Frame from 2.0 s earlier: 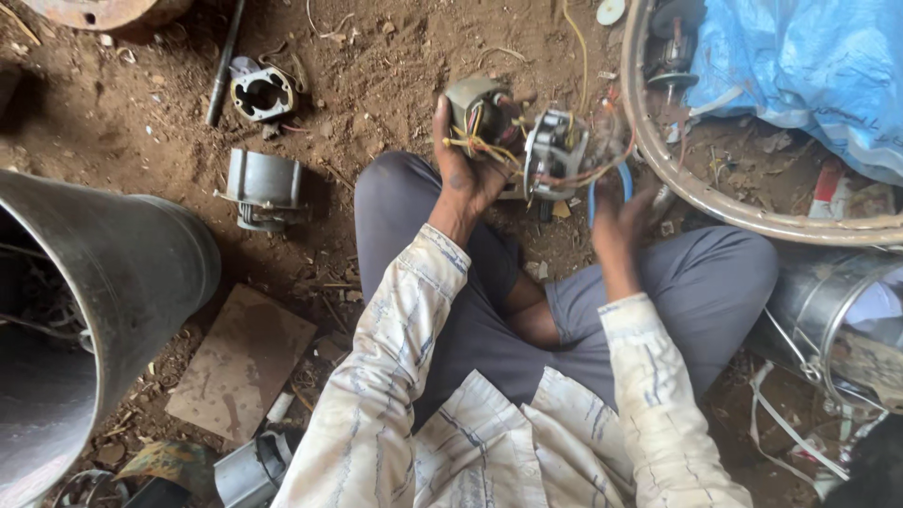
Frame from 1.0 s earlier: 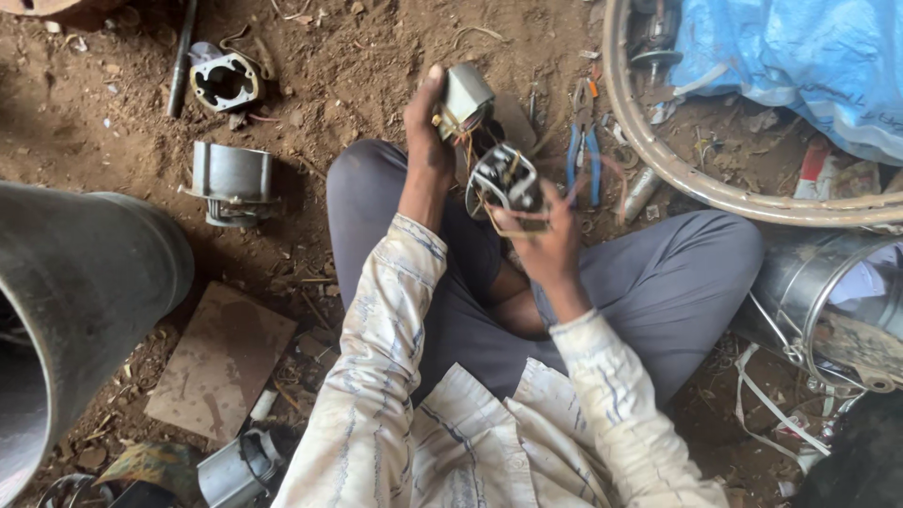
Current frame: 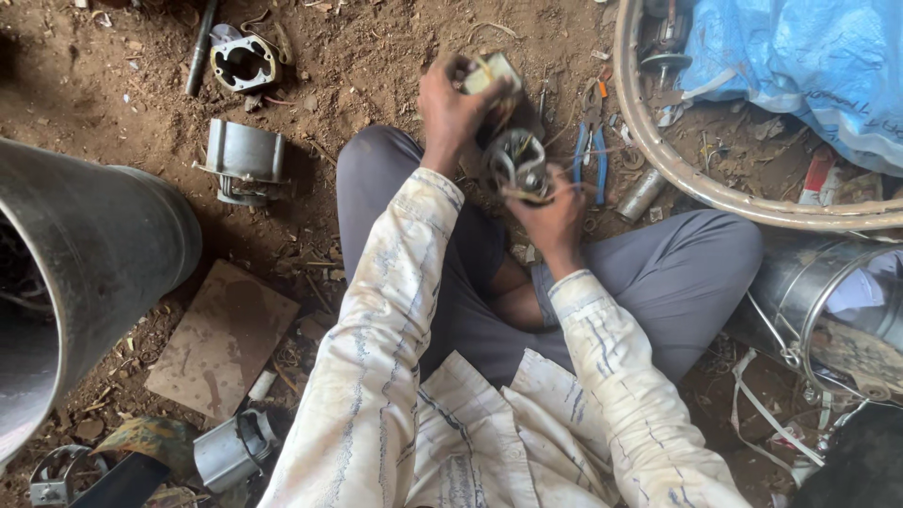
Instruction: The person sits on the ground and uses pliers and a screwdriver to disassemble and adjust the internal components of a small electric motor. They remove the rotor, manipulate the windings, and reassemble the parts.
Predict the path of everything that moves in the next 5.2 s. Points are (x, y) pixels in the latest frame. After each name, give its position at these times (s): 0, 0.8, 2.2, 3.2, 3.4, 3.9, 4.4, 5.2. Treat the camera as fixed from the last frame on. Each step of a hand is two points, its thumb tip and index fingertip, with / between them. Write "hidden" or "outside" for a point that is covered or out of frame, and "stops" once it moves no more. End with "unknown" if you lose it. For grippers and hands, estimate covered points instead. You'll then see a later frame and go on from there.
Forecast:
olive-grey motor stator with windings: (490, 82) hidden (541, 211) stops
silver motor end bracket with wires: (519, 164) (560, 199) (511, 143) (403, 234) (403, 234) (403, 234) (403, 234) (512, 174)
screwdriver: (543, 103) (543, 103) hidden hidden hidden (531, 109) (587, 142) (707, 214)
left hand: (506, 85)/(469, 68) (515, 193)/(546, 198) (530, 164)/(480, 124) outside outside outside/(416, 498) (421, 481)/(392, 453) (529, 214)/(480, 148)
right hand: (502, 193)/(528, 173) (560, 207)/(569, 198) (544, 126)/(558, 112) (445, 172)/(438, 142) (418, 170)/(412, 149) (495, 124)/(499, 111) (574, 111)/(581, 105) (691, 205)/(699, 191)

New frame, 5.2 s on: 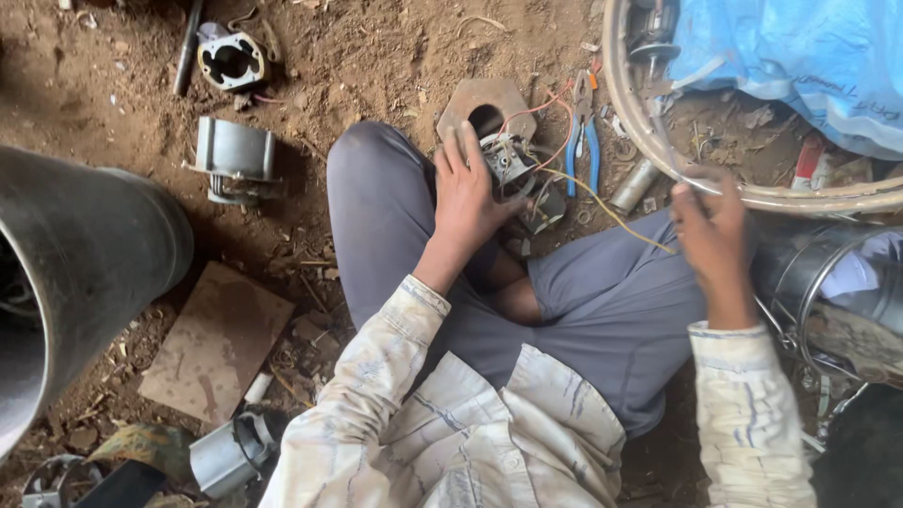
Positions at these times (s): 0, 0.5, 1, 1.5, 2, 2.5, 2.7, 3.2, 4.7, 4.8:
silver motor end bracket with wires: (504, 161) (508, 152) (504, 149) (506, 152) (504, 151) (505, 151) (507, 149) (512, 154) (508, 149) (508, 143)
screwdriver: (694, 198) (612, 186) (574, 162) (569, 168) (563, 172) (562, 146) (559, 141) (542, 145) (560, 150) (556, 147)
left hand: (521, 201)/(472, 135) (504, 189)/(489, 142) (510, 192)/(494, 143) (513, 186)/(497, 142) (511, 186)/(500, 139) (502, 187)/(502, 136) (500, 185)/(503, 135) (507, 186)/(515, 137) (525, 173)/(526, 127) (524, 174)/(530, 136)
right hand: (679, 190)/(686, 177) (619, 204)/(628, 191) (581, 171)/(590, 160) (577, 173)/(584, 170) (573, 180)/(575, 177) (578, 146)/(572, 166) (569, 142)/(568, 163) (577, 173)/(580, 169) (570, 168)/(584, 144) (571, 146)/(595, 157)

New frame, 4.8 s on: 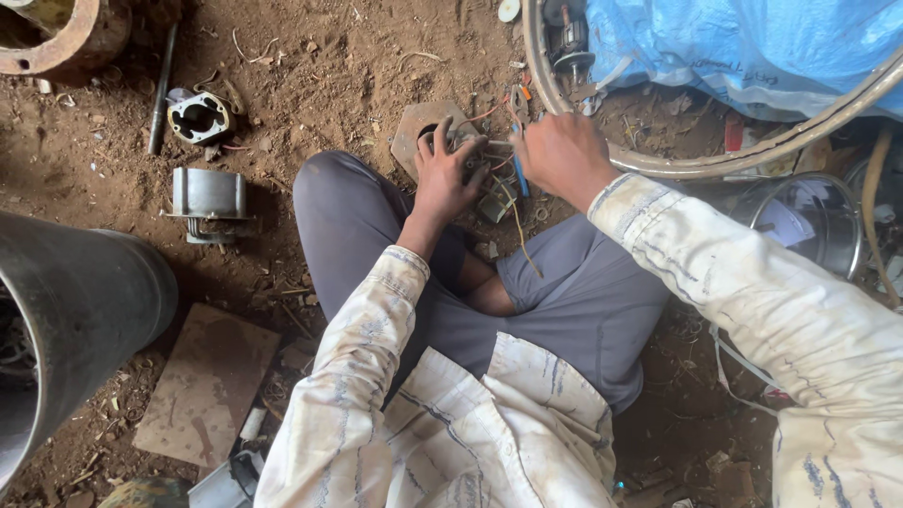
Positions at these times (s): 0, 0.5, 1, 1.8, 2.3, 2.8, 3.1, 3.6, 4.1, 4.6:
screwdriver: (504, 143) (498, 139) (495, 136) (495, 137) (497, 135) (483, 134) (487, 127) (521, 161) (522, 152) (522, 146)
left hand: (483, 175)/(481, 140) (479, 179)/(483, 159) (470, 190)/(485, 162) (473, 188)/(485, 162) (473, 187)/(486, 159) (473, 185)/(485, 158) (483, 191)/(484, 157) (472, 164)/(476, 139) (474, 168)/(478, 145) (475, 168)/(477, 153)
right hand: (517, 140)/(540, 146) (512, 133)/(529, 136) (508, 142)/(520, 133) (518, 133)/(511, 114) (509, 144)/(535, 137) (506, 122)/(508, 132) (525, 113)/(525, 118) (540, 178)/(536, 165) (524, 162)/(545, 154) (527, 156)/(545, 150)

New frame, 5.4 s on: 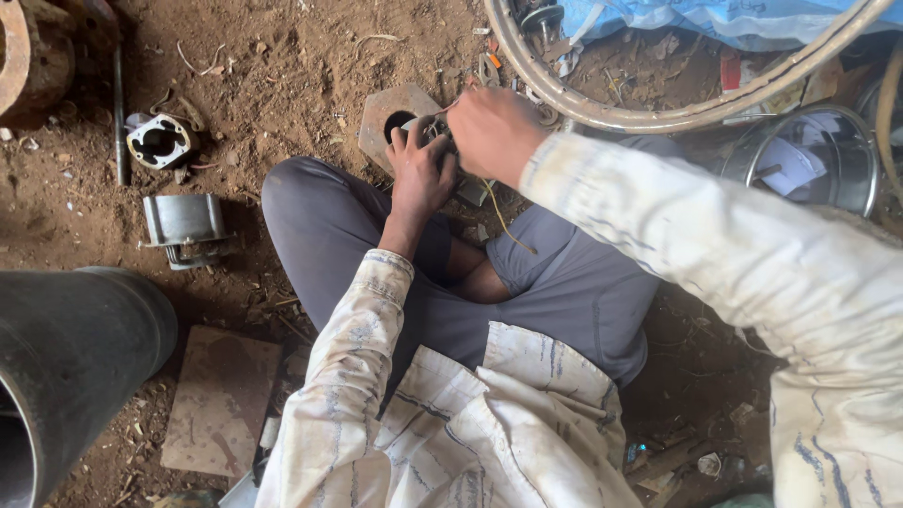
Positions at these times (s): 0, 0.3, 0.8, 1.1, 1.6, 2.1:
right hand: (476, 143)/(479, 137) (475, 135)/(483, 117) (478, 136)/(493, 143) (479, 134)/(474, 129) (475, 145)/(492, 132) (476, 147)/(500, 139)

